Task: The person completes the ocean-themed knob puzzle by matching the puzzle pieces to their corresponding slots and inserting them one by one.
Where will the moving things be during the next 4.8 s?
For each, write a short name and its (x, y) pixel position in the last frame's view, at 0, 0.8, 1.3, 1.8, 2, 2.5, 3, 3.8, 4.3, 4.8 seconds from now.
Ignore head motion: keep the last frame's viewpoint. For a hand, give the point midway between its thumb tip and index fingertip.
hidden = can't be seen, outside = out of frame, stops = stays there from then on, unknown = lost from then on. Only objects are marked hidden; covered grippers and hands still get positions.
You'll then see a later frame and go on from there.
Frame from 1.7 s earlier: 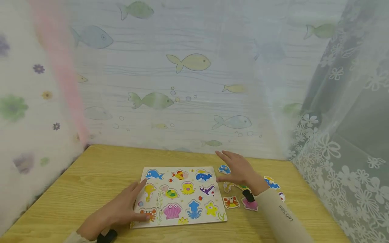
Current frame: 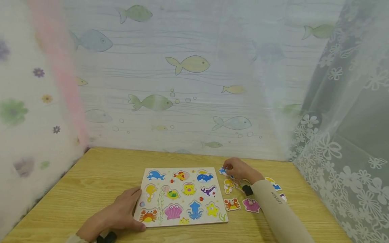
light blue dolphin puzzle piece: (226, 171) (224, 169) (213, 169) (196, 169) (189, 169) (174, 171) (160, 175) (154, 176) stops
right hand: (223, 170) (222, 169) (211, 168) (194, 169) (188, 169) (173, 171) (159, 173) (154, 174) stops

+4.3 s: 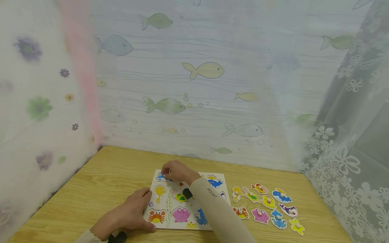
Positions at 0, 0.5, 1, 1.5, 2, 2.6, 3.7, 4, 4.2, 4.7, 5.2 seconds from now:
right hand: (161, 176) (161, 175) (168, 174) (191, 173) (211, 180) (231, 182) (255, 186) stops

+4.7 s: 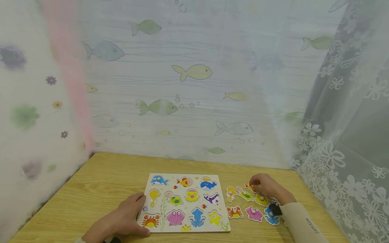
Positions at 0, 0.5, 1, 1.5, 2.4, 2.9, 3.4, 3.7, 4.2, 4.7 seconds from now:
red and yellow fish puzzle piece: (252, 187) (250, 186) (243, 183) (231, 181) (206, 183) (193, 183) (187, 183) (183, 182) stops
right hand: (249, 187) (248, 185) (241, 182) (229, 180) (203, 181) (191, 182) (184, 181) (182, 182) stops

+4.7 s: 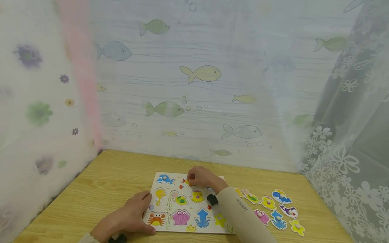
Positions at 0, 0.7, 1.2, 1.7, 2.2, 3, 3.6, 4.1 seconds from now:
right hand: (186, 182) (192, 180) (214, 182) (238, 185) (257, 187) (274, 193) (277, 196) (278, 196)

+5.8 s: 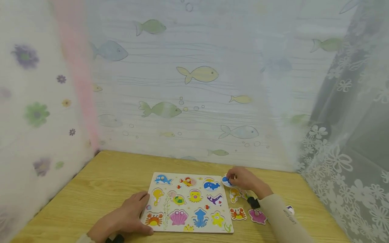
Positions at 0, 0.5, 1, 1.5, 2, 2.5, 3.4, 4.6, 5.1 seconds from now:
dark blue whale puzzle piece: (229, 182) (217, 184) (210, 185) (210, 186) (210, 186) (211, 185) stops
right hand: (227, 180) (214, 182) (208, 183) (207, 184) (207, 184) (208, 183) (229, 190) (230, 195) (222, 191)

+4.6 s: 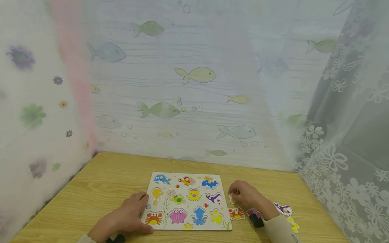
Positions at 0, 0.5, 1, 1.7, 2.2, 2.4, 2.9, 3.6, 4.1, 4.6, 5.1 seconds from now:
yellow seahorse puzzle piece: (233, 196) (225, 194) (207, 190) (182, 190) (169, 193) (165, 194) (159, 196) stops
right hand: (228, 195) (220, 191) (203, 188) (181, 188) (167, 192) (163, 193) (157, 195) (152, 195) (162, 193) (185, 196) (210, 196)

